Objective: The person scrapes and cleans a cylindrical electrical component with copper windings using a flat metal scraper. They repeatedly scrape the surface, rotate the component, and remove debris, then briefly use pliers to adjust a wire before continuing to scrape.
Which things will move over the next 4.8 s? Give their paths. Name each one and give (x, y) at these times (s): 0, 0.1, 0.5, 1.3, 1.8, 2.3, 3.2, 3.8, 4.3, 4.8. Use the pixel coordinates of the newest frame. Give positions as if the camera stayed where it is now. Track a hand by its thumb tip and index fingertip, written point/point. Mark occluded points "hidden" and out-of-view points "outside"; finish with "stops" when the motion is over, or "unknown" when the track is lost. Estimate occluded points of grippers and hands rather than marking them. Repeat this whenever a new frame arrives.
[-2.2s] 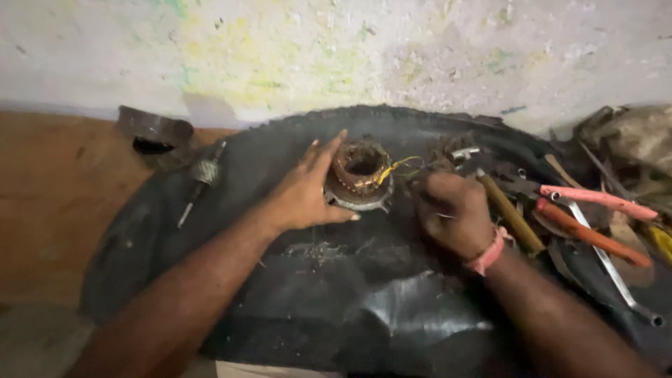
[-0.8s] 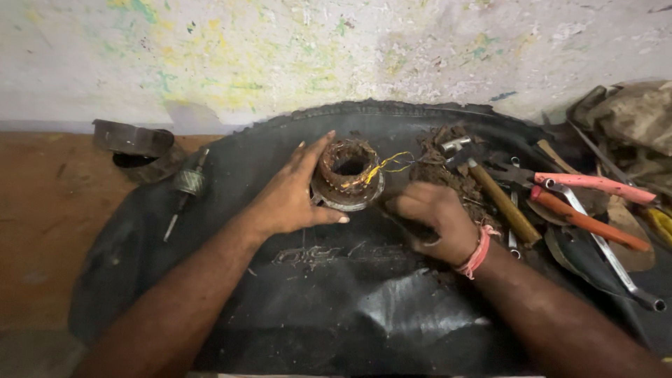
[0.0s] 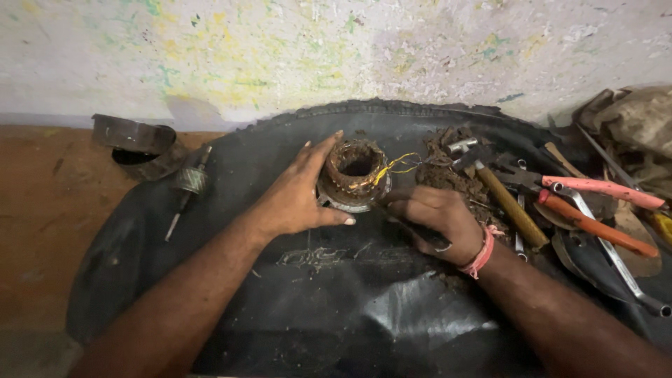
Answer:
copper-wound motor stator with yellow wires: (354, 174) (354, 174) (355, 174) (357, 173) (358, 175) (357, 176) (355, 175) (356, 176) (369, 177) (369, 177)
flat dark metal scraper: (418, 230) (419, 230) (416, 229) (420, 231) (411, 240) (438, 196) (415, 233) (421, 205) (456, 189) (431, 208)
left hand: (347, 224)/(334, 135) (348, 225)/(335, 133) (349, 226)/(334, 137) (340, 221)/(346, 131) (341, 219)/(347, 131) (341, 219)/(347, 130) (342, 220)/(346, 131) (340, 219)/(345, 131) (381, 226)/(364, 185) (385, 243)/(375, 230)
right hand: (405, 225)/(389, 207) (406, 223)/(390, 206) (405, 236)/(389, 204) (414, 234)/(399, 211) (406, 231)/(387, 209) (409, 204)/(406, 199) (410, 225)/(391, 205) (411, 219)/(399, 208) (427, 208)/(429, 202) (414, 219)/(411, 217)

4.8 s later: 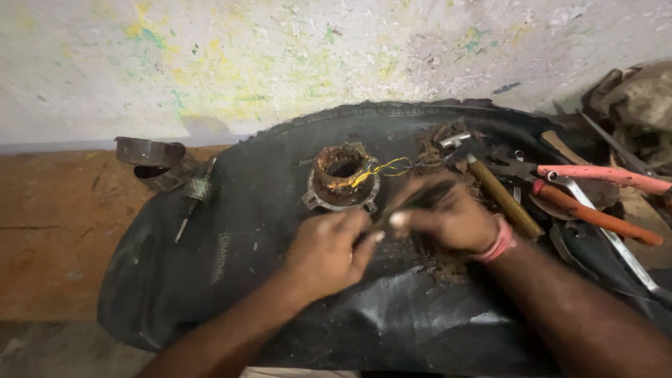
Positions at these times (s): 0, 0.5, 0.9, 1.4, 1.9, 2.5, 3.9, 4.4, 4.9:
flat dark metal scraper: (414, 203) (411, 217) (409, 222) (410, 226) (403, 216) (420, 206) (412, 205) (416, 181) (266, 178)
left hand: (371, 239)/(360, 227) (345, 226)/(308, 130) (355, 223)/(316, 131) (357, 224)/(317, 131) (357, 225)/(318, 133) (356, 223)/(314, 132) (390, 242)/(376, 234) (321, 227)/(315, 192) (298, 199)/(282, 215)
right hand: (395, 214)/(392, 212) (400, 224)/(383, 205) (402, 224)/(385, 205) (400, 226)/(385, 208) (404, 232)/(382, 204) (410, 213)/(391, 199) (396, 230)/(393, 224) (394, 204)/(394, 200) (380, 222)/(383, 208)

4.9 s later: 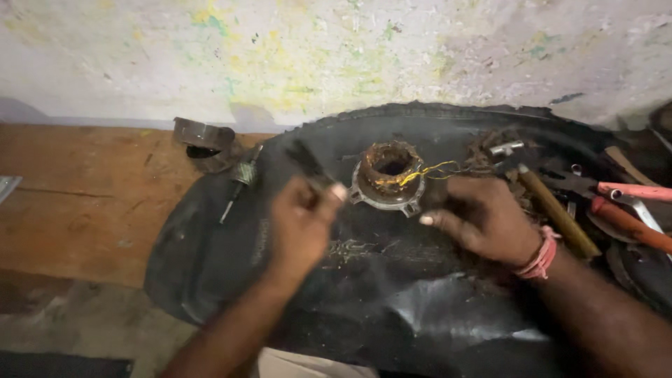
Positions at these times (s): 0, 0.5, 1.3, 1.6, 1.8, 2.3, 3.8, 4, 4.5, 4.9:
flat dark metal scraper: (313, 168) (330, 160) (315, 162) (320, 161) (330, 158) (314, 148) (328, 153) (328, 162) (321, 158) (320, 157)
left hand: (343, 191)/(325, 206) (349, 180)/(345, 185) (343, 163)/(346, 180) (345, 161)/(343, 182) (353, 165)/(344, 180) (342, 154)/(344, 172) (352, 161)/(352, 165) (351, 165)/(352, 166) (353, 161)/(349, 167) (350, 157)/(348, 165)
right hand: (425, 223)/(429, 208) (412, 226)/(424, 210) (411, 228)/(424, 208) (411, 229)/(422, 207) (411, 227)/(423, 208) (408, 225)/(423, 206) (414, 221)/(423, 210) (409, 220)/(419, 208) stops

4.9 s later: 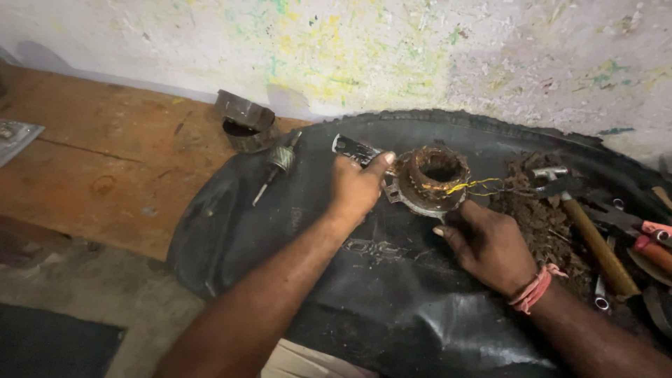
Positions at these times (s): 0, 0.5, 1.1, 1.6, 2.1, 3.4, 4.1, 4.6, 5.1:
flat dark metal scraper: (359, 152) (355, 164) (362, 147) (357, 158) (354, 166) (359, 177) (375, 185) (444, 247) (558, 210)
left hand: (390, 158)/(386, 165) (387, 166)/(384, 176) (391, 154)/(386, 159) (386, 167)/(380, 172) (386, 171)/(380, 178) (387, 174)/(382, 179) (399, 184)/(395, 182) (449, 276)/(444, 242) (422, 223)/(472, 151)
right hand: (441, 231)/(452, 217) (441, 231)/(448, 213) (440, 230)/(450, 216) (442, 228)/(448, 213) (439, 229)/(447, 216) (436, 229)/(446, 215) (440, 231)/(446, 217) (454, 250)/(450, 232) (510, 207)/(510, 202)

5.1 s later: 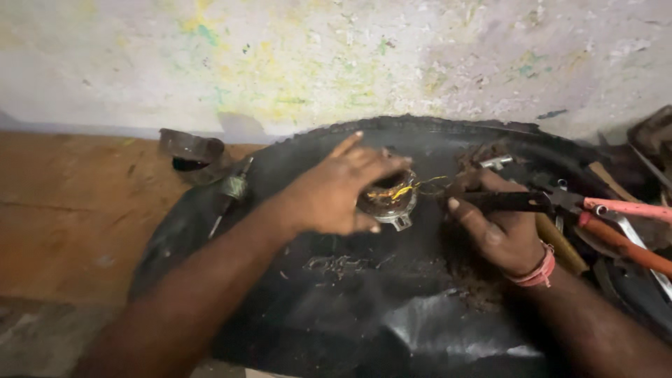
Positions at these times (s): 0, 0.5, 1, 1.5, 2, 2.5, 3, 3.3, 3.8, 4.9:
copper-wound motor stator with yellow wires: (387, 192) (374, 185) (371, 187) (372, 185) (373, 184) (373, 184) (373, 182) (373, 178) stops
flat dark metal scraper: (498, 201) (485, 208) (455, 226) (426, 244) (428, 214) (445, 217) (426, 202) (403, 220) (382, 226) (427, 207)
left hand: (378, 230)/(412, 155) (389, 206)/(397, 150) (360, 156)/(338, 118) (368, 173)/(360, 141) (365, 170)/(364, 143) (367, 171)/(365, 146) (368, 169)/(365, 144) (370, 169)/(367, 144) (371, 168)/(362, 143) (338, 159)/(337, 149)
right hand: (456, 204)/(454, 198) (453, 220)/(442, 209) (436, 228)/(424, 214) (419, 251)/(405, 218) (432, 229)/(415, 212) (443, 225)/(419, 195) (436, 209)/(414, 189) (419, 238)/(404, 212) (404, 236)/(386, 217) (409, 209)/(402, 203)

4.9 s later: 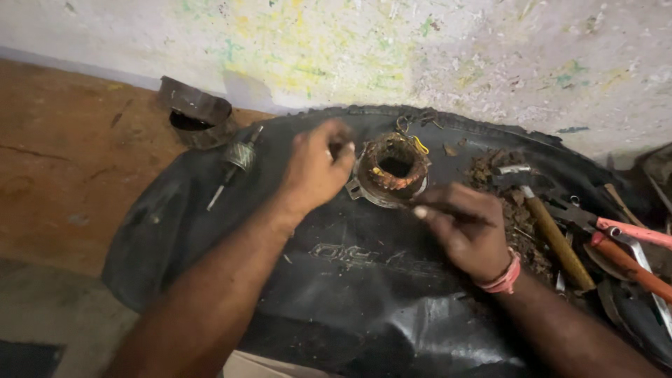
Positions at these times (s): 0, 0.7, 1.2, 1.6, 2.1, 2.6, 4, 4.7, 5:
flat dark metal scraper: (446, 211) (427, 207) (431, 212) (423, 214) (422, 219) (437, 214) (436, 214) (401, 208) (430, 215)
left hand: (354, 145)/(353, 133) (406, 205)/(387, 192) (367, 150)/(353, 135) (382, 168)/(366, 148) (383, 169)/(369, 154) stops
right hand: (426, 210)/(420, 203) (445, 226)/(445, 211) (456, 241)/(427, 208) (457, 241)/(429, 210) (452, 255)/(422, 216) (473, 245)/(436, 203) (459, 250)/(426, 207) (423, 233)/(391, 196) (449, 252)/(411, 204)

